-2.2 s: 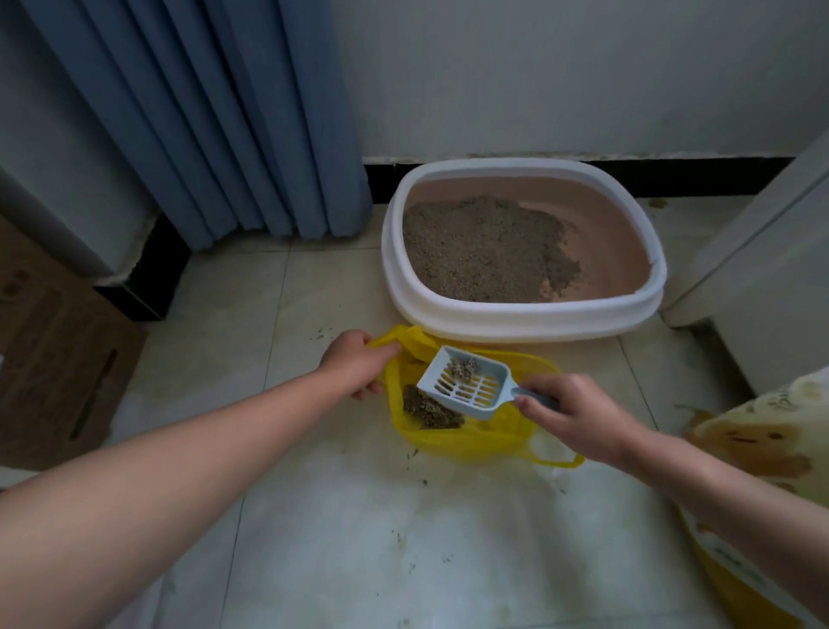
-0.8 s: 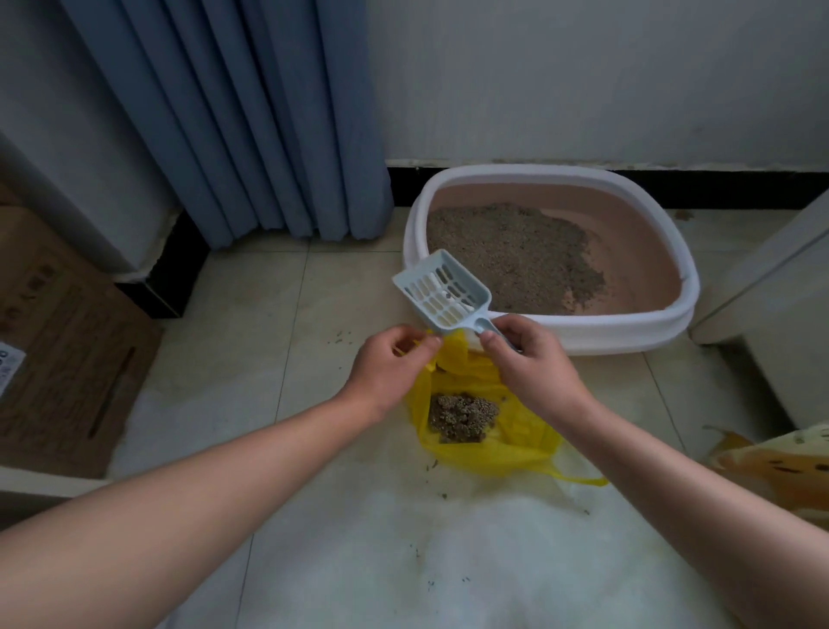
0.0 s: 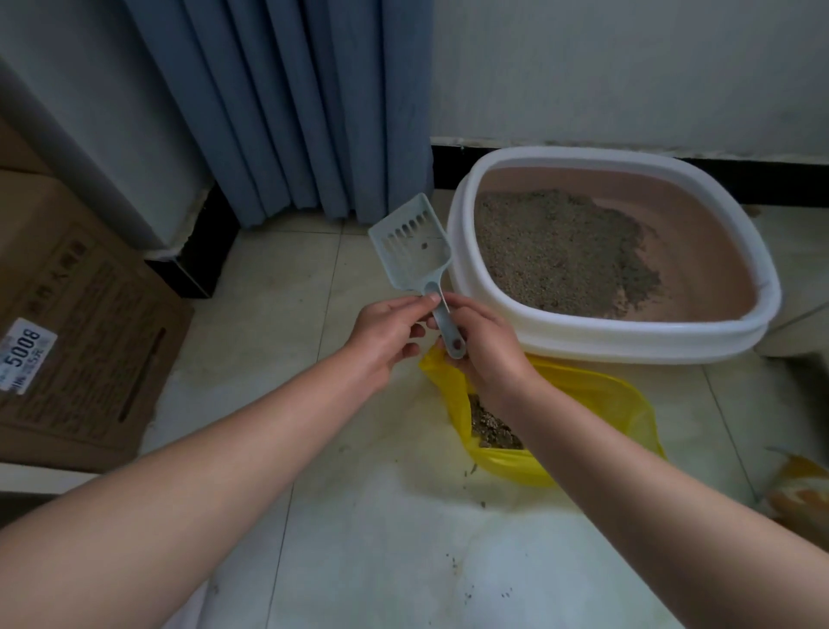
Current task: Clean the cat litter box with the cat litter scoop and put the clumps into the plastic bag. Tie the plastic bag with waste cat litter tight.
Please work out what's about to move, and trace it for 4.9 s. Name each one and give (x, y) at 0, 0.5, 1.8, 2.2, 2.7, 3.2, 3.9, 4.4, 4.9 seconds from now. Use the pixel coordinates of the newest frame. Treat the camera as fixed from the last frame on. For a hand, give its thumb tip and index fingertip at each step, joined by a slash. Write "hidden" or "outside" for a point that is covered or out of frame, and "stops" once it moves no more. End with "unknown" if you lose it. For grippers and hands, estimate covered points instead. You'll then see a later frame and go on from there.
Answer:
light blue litter scoop: (420, 262) (399, 263) (418, 275) stops
yellow plastic bag: (551, 421) (551, 421) (551, 421) (542, 427) (566, 436) (546, 426) (589, 398) (568, 370) (575, 384)
left hand: (437, 297)/(440, 305) (416, 291)/(418, 295) (431, 299)/(412, 295) (518, 367)/(489, 352) (495, 374)/(489, 372) (518, 373)/(513, 363) (610, 326)/(611, 293) (524, 276)/(554, 309) (586, 322)/(593, 332)
right hand: (452, 315)/(433, 295) (416, 308)/(422, 298) (477, 331)/(462, 320) (561, 367)/(549, 358) (631, 440)/(658, 417) (606, 408)/(612, 414) (590, 325)/(593, 339) (615, 295)/(616, 317) (589, 295)/(587, 297)

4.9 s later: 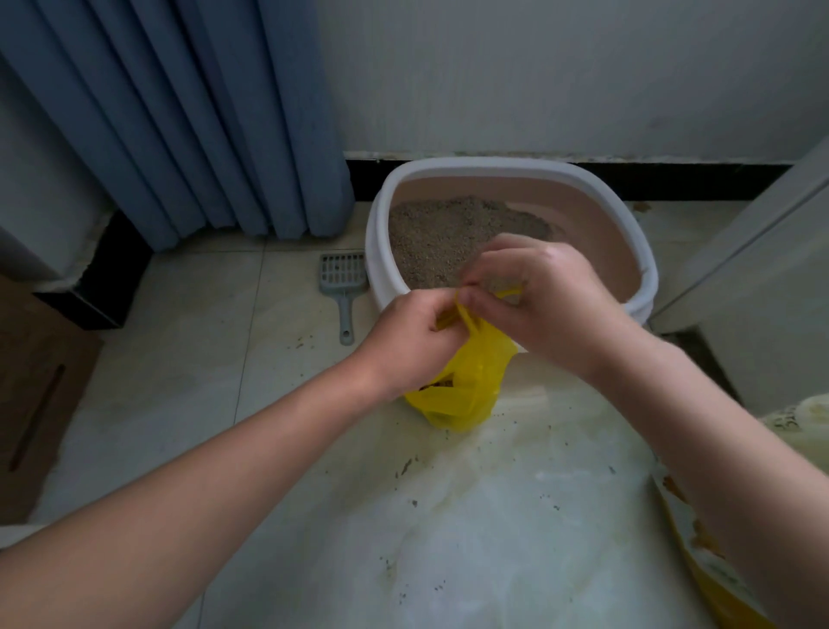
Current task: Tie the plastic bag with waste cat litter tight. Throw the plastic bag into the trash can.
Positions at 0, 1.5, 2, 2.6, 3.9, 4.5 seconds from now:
yellow plastic bag: (464, 374) (443, 374) (436, 388) (437, 392) (588, 220) hidden
left hand: (470, 316)/(480, 325) (403, 337)/(395, 343) (347, 390)/(339, 390) (336, 394)/(334, 382) (601, 202)/(560, 181) unknown
right hand: (463, 291)/(464, 293) (503, 332)/(500, 331) (558, 378)/(551, 384) (557, 395)/(550, 395) outside/(748, 199) unknown

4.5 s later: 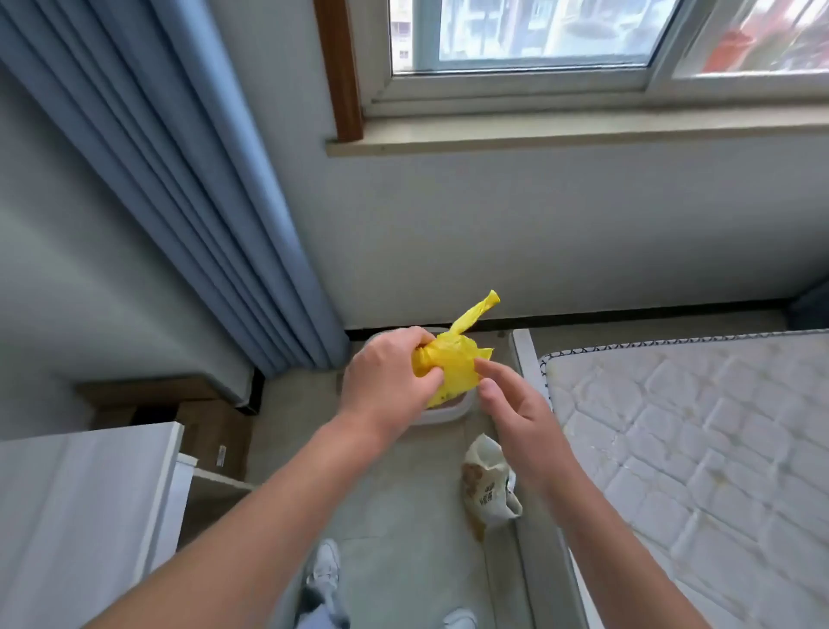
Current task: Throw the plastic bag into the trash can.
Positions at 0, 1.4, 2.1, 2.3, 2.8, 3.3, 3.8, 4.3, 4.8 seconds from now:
yellow plastic bag: (449, 361) (217, 346) hidden hidden hidden hidden hidden hidden hidden
left hand: (438, 365)/(435, 341) (195, 336)/(177, 307) unknown
right hand: (479, 382)/(468, 361) (283, 422)/(258, 354) outside unknown

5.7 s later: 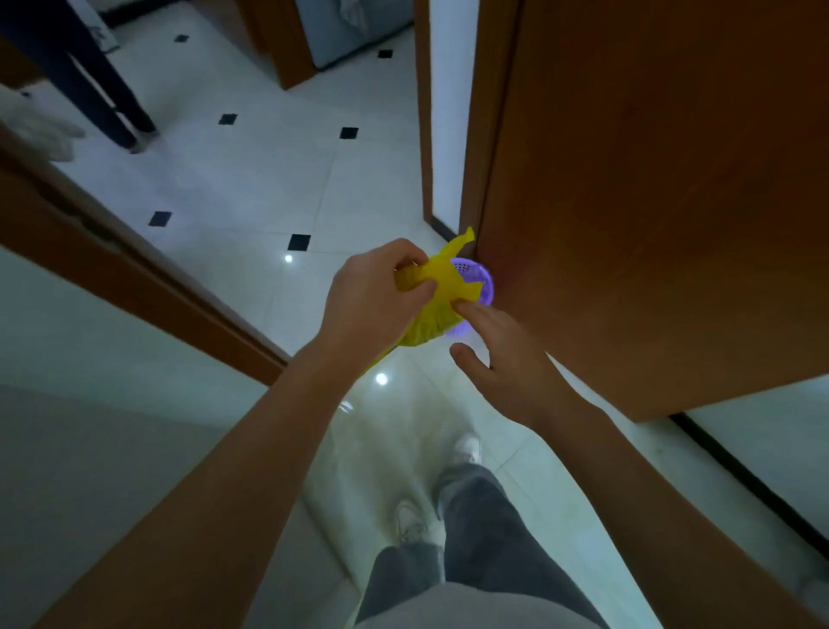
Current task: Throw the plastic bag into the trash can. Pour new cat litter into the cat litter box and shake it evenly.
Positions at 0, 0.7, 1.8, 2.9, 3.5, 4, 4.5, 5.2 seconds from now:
yellow plastic bag: (437, 296) (427, 223) (458, 275) (459, 292) (469, 249) hidden hidden hidden
left hand: (430, 281)/(424, 263) (422, 219)/(423, 213) (453, 272)/(456, 270) (458, 283)/(456, 279) (483, 231)/(473, 234) (589, 146)/(573, 153) (763, 125)/(740, 141) outside/(801, 480)
right hand: (454, 345)/(456, 302) (435, 249)/(437, 235) (456, 295)/(463, 288) (463, 300)/(469, 293) (502, 241)/(503, 240) (628, 158)/(639, 152) (802, 174)/outside (795, 585)/outside

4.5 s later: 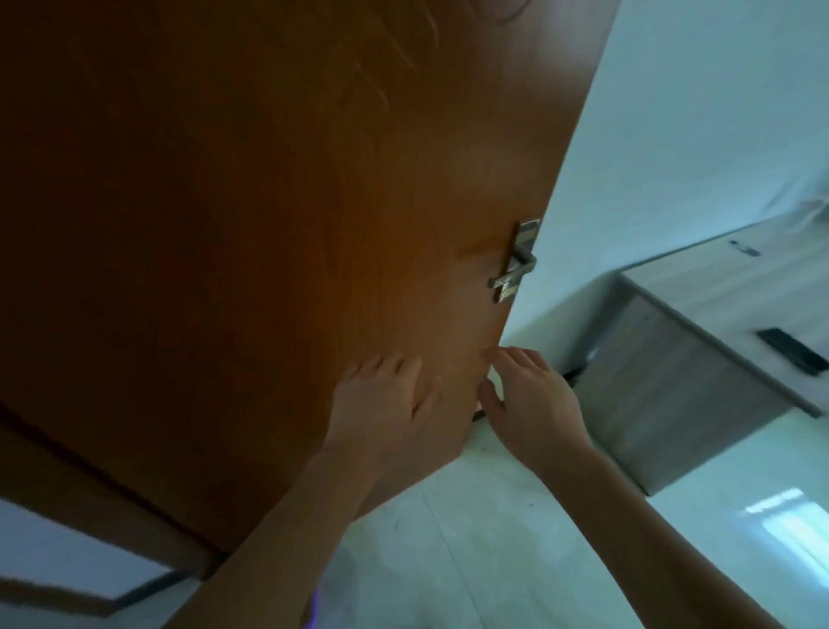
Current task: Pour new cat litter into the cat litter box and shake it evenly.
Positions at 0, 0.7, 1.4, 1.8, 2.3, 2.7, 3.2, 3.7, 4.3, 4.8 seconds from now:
left hand: (437, 377)/(415, 377) (770, 536)/(702, 510) outside outside outside outside outside outside outside outside
right hand: (482, 377)/(482, 357) (813, 585)/(824, 560) outside outside outside outside outside outside outside outside

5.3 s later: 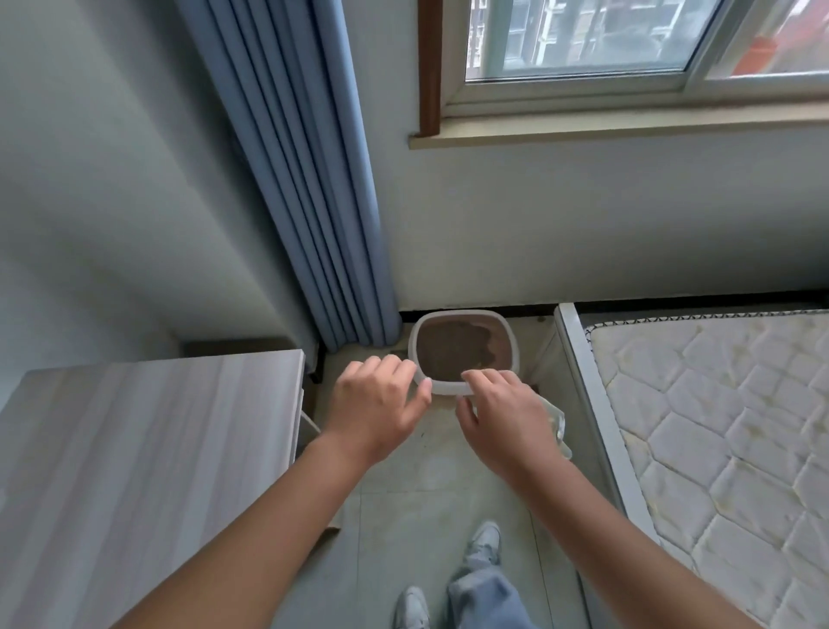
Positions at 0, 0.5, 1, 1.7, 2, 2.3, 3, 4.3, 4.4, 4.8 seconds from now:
white and yellow cat litter bag: (554, 428) (554, 428) (554, 428) (554, 428) (554, 428) (554, 428) (554, 428) (555, 449) (545, 447) (542, 444)
left hand: (422, 377)/(400, 382) (419, 308)/(399, 319) (409, 302)/(392, 311) (438, 330)/(424, 338) (453, 370)/(441, 376) (456, 384)/(447, 388) (475, 385)/(466, 384) (540, 443)/(547, 432) (547, 448)/(558, 437) (544, 481)/(552, 463)
right hand: (467, 399)/(471, 396) (453, 324)/(458, 324) (456, 324)/(460, 325) (475, 353)/(481, 354) (483, 385)/(489, 381) (483, 398)/(489, 392) (486, 396)/(491, 396) (531, 456)/(528, 462) (534, 461)/(531, 468) (534, 474)/(538, 472)

